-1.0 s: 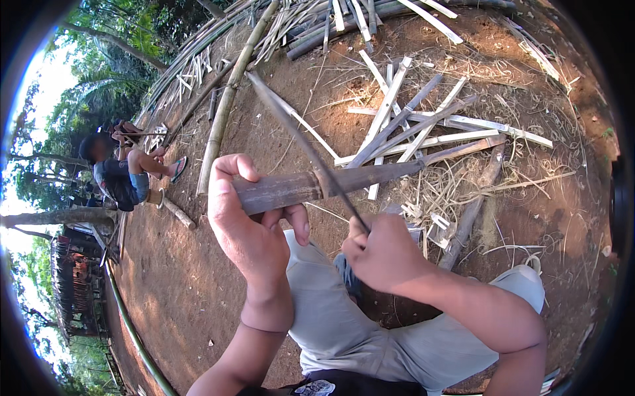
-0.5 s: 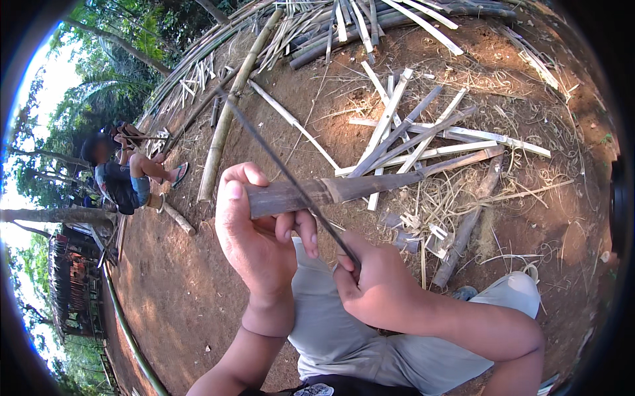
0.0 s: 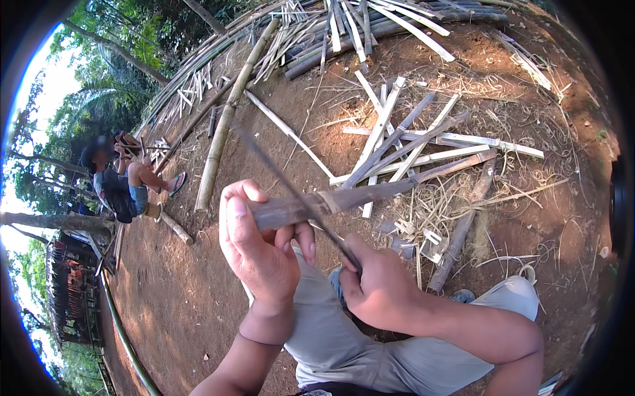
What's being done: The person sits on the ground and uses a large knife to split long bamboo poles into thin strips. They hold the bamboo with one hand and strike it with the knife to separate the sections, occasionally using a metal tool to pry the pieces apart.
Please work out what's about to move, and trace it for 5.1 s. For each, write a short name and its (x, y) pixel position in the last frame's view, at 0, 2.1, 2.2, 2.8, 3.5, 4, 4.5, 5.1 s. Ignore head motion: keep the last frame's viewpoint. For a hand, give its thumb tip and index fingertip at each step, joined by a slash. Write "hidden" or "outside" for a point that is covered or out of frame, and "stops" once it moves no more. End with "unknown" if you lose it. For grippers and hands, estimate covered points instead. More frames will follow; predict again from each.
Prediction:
flat bamboo strip with dark skin: (363, 196) (315, 247) (310, 253) (309, 253) (310, 239) (302, 236) (300, 234) (301, 230)
large knife with wooden handle: (306, 206) (403, 236) (400, 239) (384, 257) (378, 255) (382, 259) (389, 244) (392, 255)
left hand: (229, 196)/(264, 194) (146, 234)/(165, 244) (147, 237)/(165, 247) (162, 244)/(182, 260) (159, 237)/(178, 257) (159, 228)/(175, 248) (164, 222)/(175, 243) (168, 211)/(178, 230)
right hand: (351, 262)/(358, 260) (411, 273)/(414, 257) (409, 275)/(412, 259) (390, 288)/(392, 264) (383, 281)/(382, 265) (390, 276)/(391, 270) (397, 271)/(400, 271) (395, 276)/(399, 275)

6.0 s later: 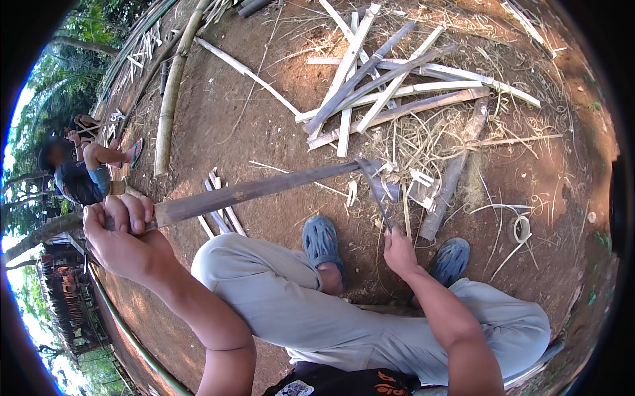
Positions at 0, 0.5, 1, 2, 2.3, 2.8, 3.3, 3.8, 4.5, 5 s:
flat bamboo strip with dark skin: (256, 189) (260, 187) (264, 188) (259, 196) (259, 196) (256, 211) (248, 210) (256, 231) (253, 229) (159, 239)
large knife with wooden handle: (380, 203) (390, 194) (360, 182) (393, 192) (357, 179) (346, 183) (326, 196) (327, 192) (304, 214) (331, 181)
left hand: (90, 203)/(107, 220) (86, 196)/(102, 221) (81, 209)/(102, 231) (81, 230)/(105, 244) (82, 239)/(107, 252) (98, 306)/(121, 290) (77, 288)/(111, 282) (95, 333)/(113, 322) (94, 340)/(132, 334) (96, 260)/(111, 254)
right hand: (387, 234)/(391, 235) (392, 215)/(396, 218) (375, 209)/(385, 218) (404, 217)/(409, 229) (376, 211)/(387, 218) (365, 219)/(375, 226) (357, 232)/(371, 236) (355, 231)/(371, 238) (330, 249)/(346, 254) (350, 226)/(357, 230)

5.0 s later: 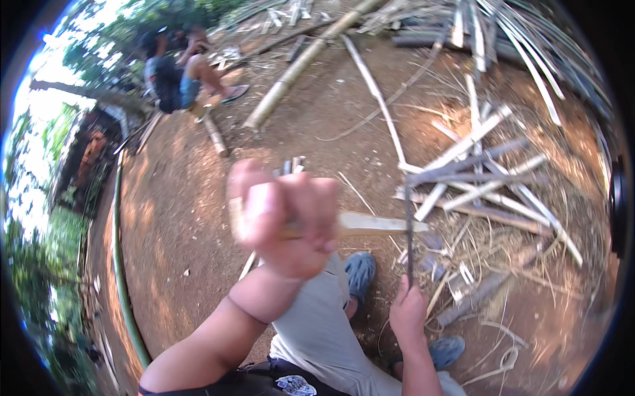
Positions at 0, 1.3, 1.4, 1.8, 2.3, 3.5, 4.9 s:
flat bamboo strip with dark skin: (352, 220) (345, 236) (344, 236) (353, 234) (366, 233) (376, 224) (381, 246)
large knife with wooden handle: (410, 238) (403, 240) (401, 240) (374, 241) (365, 243) (410, 242) (417, 240)
left hand: (256, 188)/(276, 194) (207, 204)/(247, 226) (206, 200)/(247, 222) (207, 205)/(250, 229) (229, 196)/(270, 220) (230, 176)/(261, 201) (211, 249)/(252, 263)
right hand: (403, 279)/(404, 286) (400, 293)/(404, 296) (397, 293)/(401, 296) (383, 300)/(392, 293) (389, 297)/(396, 297) (408, 281)/(410, 284) (413, 282)/(416, 290)

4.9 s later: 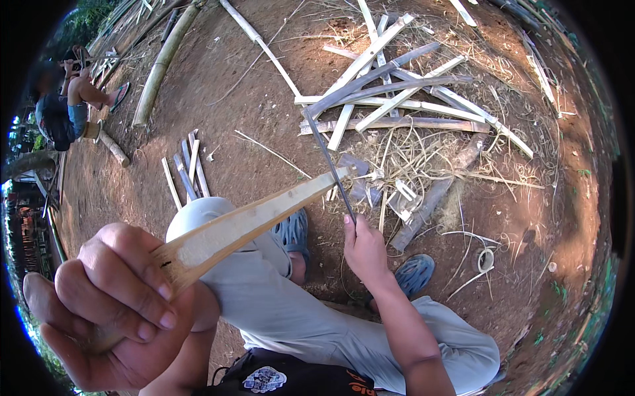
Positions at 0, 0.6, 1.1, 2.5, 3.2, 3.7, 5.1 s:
flat bamboo strip with dark skin: (250, 221) (255, 195) (261, 195) (263, 200) (276, 225) (268, 204) (252, 208)
large knife with wooden handle: (334, 173) (345, 177) (347, 190) (351, 189) (338, 201) (360, 206) (359, 207)
left hand: (52, 335)/(88, 331) (41, 274)/(86, 290) (28, 252)/(69, 270) (31, 230)/(70, 253) (23, 263)/(64, 286) (22, 189)/(53, 218) (43, 176)/(63, 203)
right hand: (347, 220)/(353, 227) (352, 221)/(357, 227) (356, 227)/(360, 236) (359, 225)/(363, 233) (352, 236)/(356, 240) (356, 237)/(358, 244) (360, 245)/(364, 249)

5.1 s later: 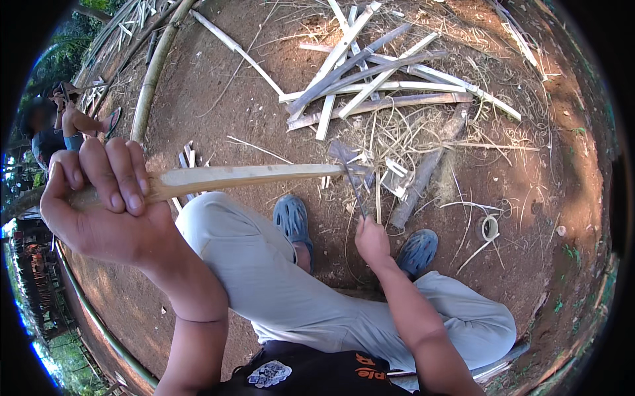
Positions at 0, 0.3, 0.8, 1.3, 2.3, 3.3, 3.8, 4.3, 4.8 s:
flat bamboo strip with dark skin: (236, 176) (234, 170) (206, 183) (246, 187) (271, 182) (273, 176) (280, 182) stops
large knife with wooden handle: (355, 190) (366, 193) (322, 155) (303, 167) (333, 179) (352, 187) (340, 177) (359, 201) (369, 206)
left hand: (60, 162)/(77, 181) (53, 161)/(80, 162) (25, 220)/(76, 201) (32, 252)/(81, 248) (47, 271)/(84, 261) (70, 221)/(81, 211) (66, 274)/(76, 253) (65, 225)/(83, 214) (59, 202)/(78, 196)
right hand: (361, 227)/(366, 232) (365, 224)/(368, 230) (338, 213)/(344, 220) (331, 227)/(338, 229) (355, 221)/(362, 222) (358, 221)/(363, 229) (351, 216)/(358, 222) (358, 232)/(361, 232) (365, 228)/(367, 235)

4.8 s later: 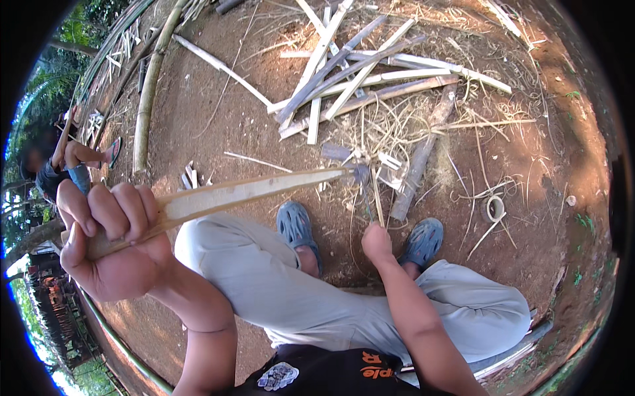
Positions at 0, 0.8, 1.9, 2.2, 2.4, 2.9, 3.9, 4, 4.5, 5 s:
flat bamboo strip with dark skin: (243, 191) (194, 102) (370, 127) (332, 142) (324, 147) (328, 158) (387, 147) (385, 152) (404, 155) (435, 169)
large knife with wooden handle: (366, 200) (324, 139) (370, 163) (415, 148) (352, 169) (313, 220) (351, 210) (401, 145) (413, 174) (490, 135)
left hand: (69, 230)/(83, 225) (78, 24)/(97, 30) (342, 206)/(344, 222) (325, 208)/(341, 216) (324, 200)/(340, 210) (324, 212)/(337, 228) (350, 249)/(354, 249) (353, 251)/(357, 251) (355, 279)/(353, 257) (349, 296)/(358, 272)
right hand: (365, 223)/(368, 229) (328, 195)/(332, 188) (370, 170)/(357, 179) (410, 207)/(403, 205) (383, 221)/(384, 214) (346, 246)/(361, 237) (384, 219)/(402, 215) (415, 184)/(426, 190) (419, 195)/(436, 198) (496, 155)/(504, 163)

